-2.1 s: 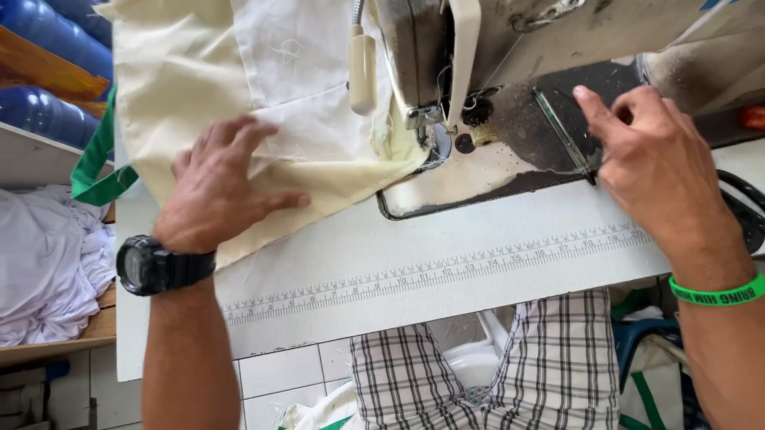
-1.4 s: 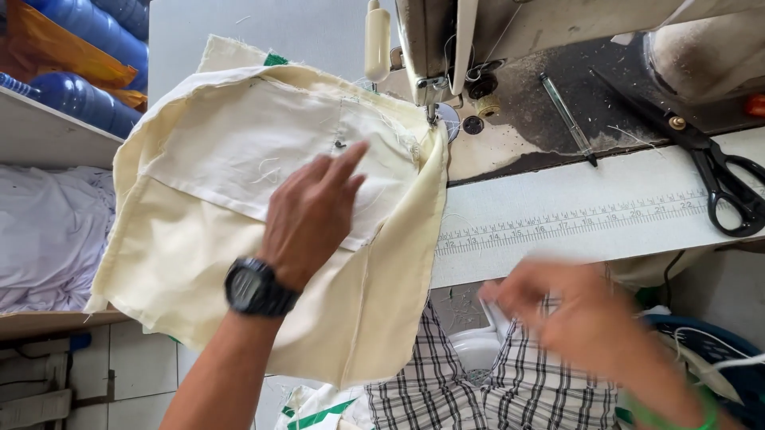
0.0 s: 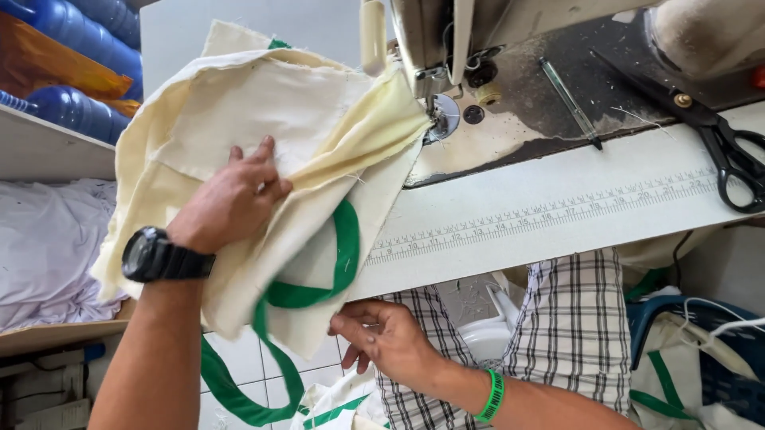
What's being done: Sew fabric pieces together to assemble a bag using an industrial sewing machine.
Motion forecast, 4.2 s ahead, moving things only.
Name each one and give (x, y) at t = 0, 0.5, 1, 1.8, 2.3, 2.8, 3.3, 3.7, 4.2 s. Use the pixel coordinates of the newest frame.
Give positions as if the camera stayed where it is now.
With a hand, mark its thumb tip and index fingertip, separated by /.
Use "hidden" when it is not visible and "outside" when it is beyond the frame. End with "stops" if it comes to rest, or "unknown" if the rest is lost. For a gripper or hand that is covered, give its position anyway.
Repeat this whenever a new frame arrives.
cream fabric bag with green handles: (257, 191) (317, 277) (308, 285) (344, 282) (351, 282) (340, 284) (338, 282) (343, 282) (317, 249)
left hand: (288, 185)/(277, 202) (359, 291)/(298, 268) (428, 182)/(372, 143) (407, 197)/(393, 175) (424, 168)/(420, 147) (429, 183)/(425, 139) (431, 180)/(429, 145) (432, 180)/(429, 144) (378, 233)/(371, 228)
right hand: (334, 320)/(334, 330) (456, 360)/(509, 378) (446, 349)/(435, 300) (518, 295)/(517, 298) (507, 318)/(491, 299) (483, 321)/(465, 308) (479, 317)/(467, 294) (479, 323)/(470, 301) (476, 331)/(470, 311)

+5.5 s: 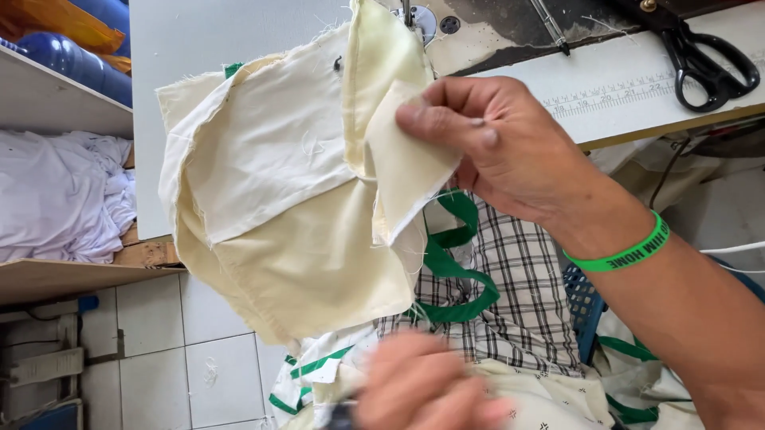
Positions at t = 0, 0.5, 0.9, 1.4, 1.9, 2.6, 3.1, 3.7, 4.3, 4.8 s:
cream fabric bag with green handles: (311, 185) (311, 182) (288, 193) (288, 190) (304, 188) (318, 197) (337, 198) (334, 198) (309, 192) (302, 188)
left hand: (513, 402)/(478, 386) (408, 297)/(380, 266) (324, 349)/(244, 371) (319, 370)/(304, 378) (420, 139)/(413, 142) (393, 48)/(393, 56) (413, 75)/(408, 84) (428, 105)/(421, 68) (439, 278)/(417, 261) (432, 268)/(432, 260)
right hand: (405, 115)/(405, 126) (434, 139)/(439, 153) (426, 272)/(425, 279) (417, 252)/(429, 266) (442, 271)/(453, 284) (457, 274)/(475, 290) (474, 286)/(478, 297) (474, 287)/(477, 297) (458, 293)/(477, 308) (453, 291)/(470, 312)

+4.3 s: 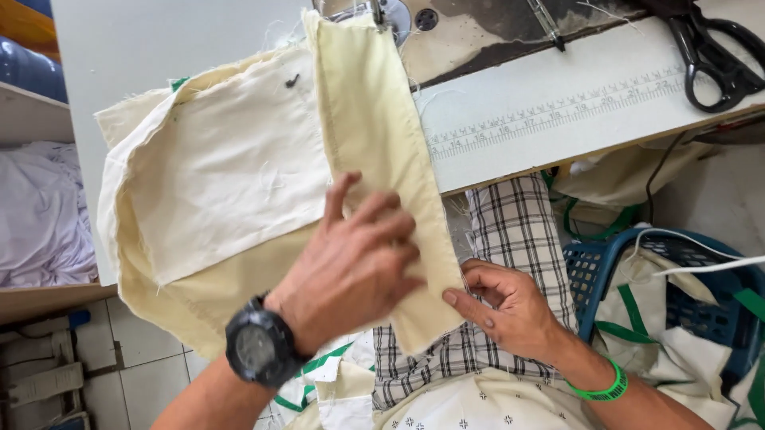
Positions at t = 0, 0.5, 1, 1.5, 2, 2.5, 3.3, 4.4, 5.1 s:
cream fabric bag with green handles: (281, 203) (273, 199) (265, 197) (270, 198) (283, 207) (293, 184) (297, 165) (319, 164) (320, 150)
left hand: (427, 285)/(402, 269) (418, 276)/(418, 267) (405, 281)/(428, 260) (427, 293)/(433, 277) (432, 300)/(445, 287) (403, 68)/(390, 29) (403, 68)/(388, 31) outside outside
right hand: (448, 295)/(469, 309) (444, 293)/(462, 312) (445, 278)/(453, 289) (441, 294)/(476, 310) (455, 236)/(432, 230) (444, 224)/(431, 218) (453, 232)/(433, 215) (457, 182)/(441, 182) (455, 170)/(442, 163)

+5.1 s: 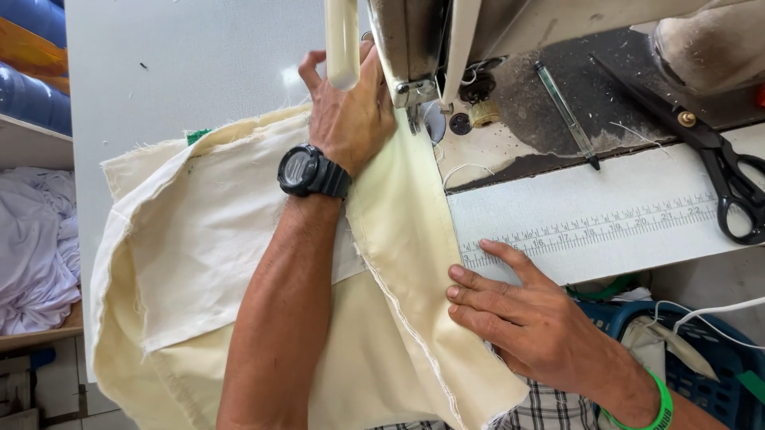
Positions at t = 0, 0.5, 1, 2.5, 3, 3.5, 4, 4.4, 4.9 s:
cream fabric bag with green handles: (317, 275) (288, 253) (290, 229) (273, 213) (291, 221) (292, 222) (286, 216) (285, 212) (277, 224)
left hand: (377, 96)/(388, 60) (365, 49)/(384, 13) unknown
right hand: (466, 318)/(452, 313) (452, 282)/(443, 278) (465, 247)/(442, 247) (464, 270)/(434, 237) (458, 288)/(482, 254) (462, 299)/(475, 294) (462, 316)/(482, 306) (465, 315)/(483, 305) (467, 324)/(476, 317)

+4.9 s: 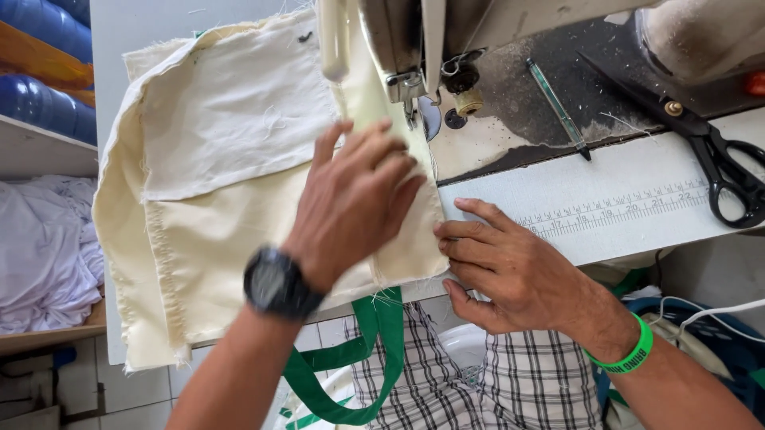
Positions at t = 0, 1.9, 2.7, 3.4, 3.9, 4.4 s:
cream fabric bag with green handles: (263, 185) (265, 166) (267, 160) (246, 133) (250, 108) (259, 106)
left hand: (423, 189)/(418, 180) (402, 88)/(396, 49) (387, 65)/(396, 46) (377, 40)/(384, 23) (387, 79)/(377, 39) (415, 191)/(418, 167)
right hand: (442, 279)/(452, 274) (439, 250)/(451, 242) (443, 238)/(455, 230) (431, 220)/(436, 196) (435, 209)/(437, 176) (439, 196)/(434, 160)

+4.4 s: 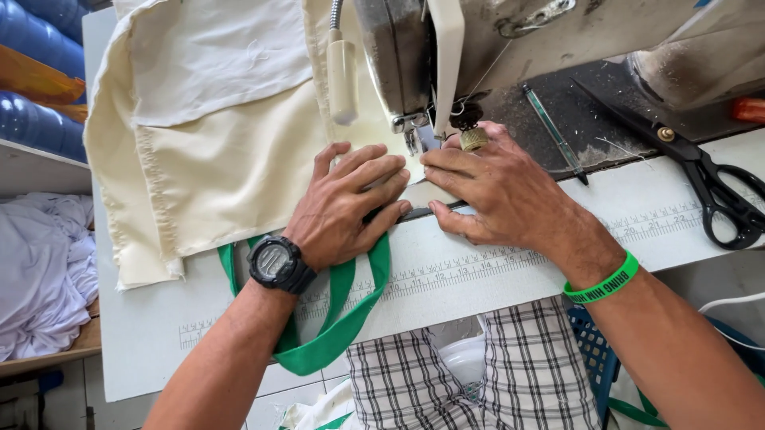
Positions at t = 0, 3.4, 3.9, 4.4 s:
cream fabric bag with green handles: (245, 119) (203, 107) (146, 137) (162, 244)
black tailor scissors: (684, 150) (684, 150) (684, 150) (635, 152)
left hand: (407, 203)/(410, 178) (363, 145)/(359, 146) (293, 105)/(297, 68) (322, 237)/(292, 190)

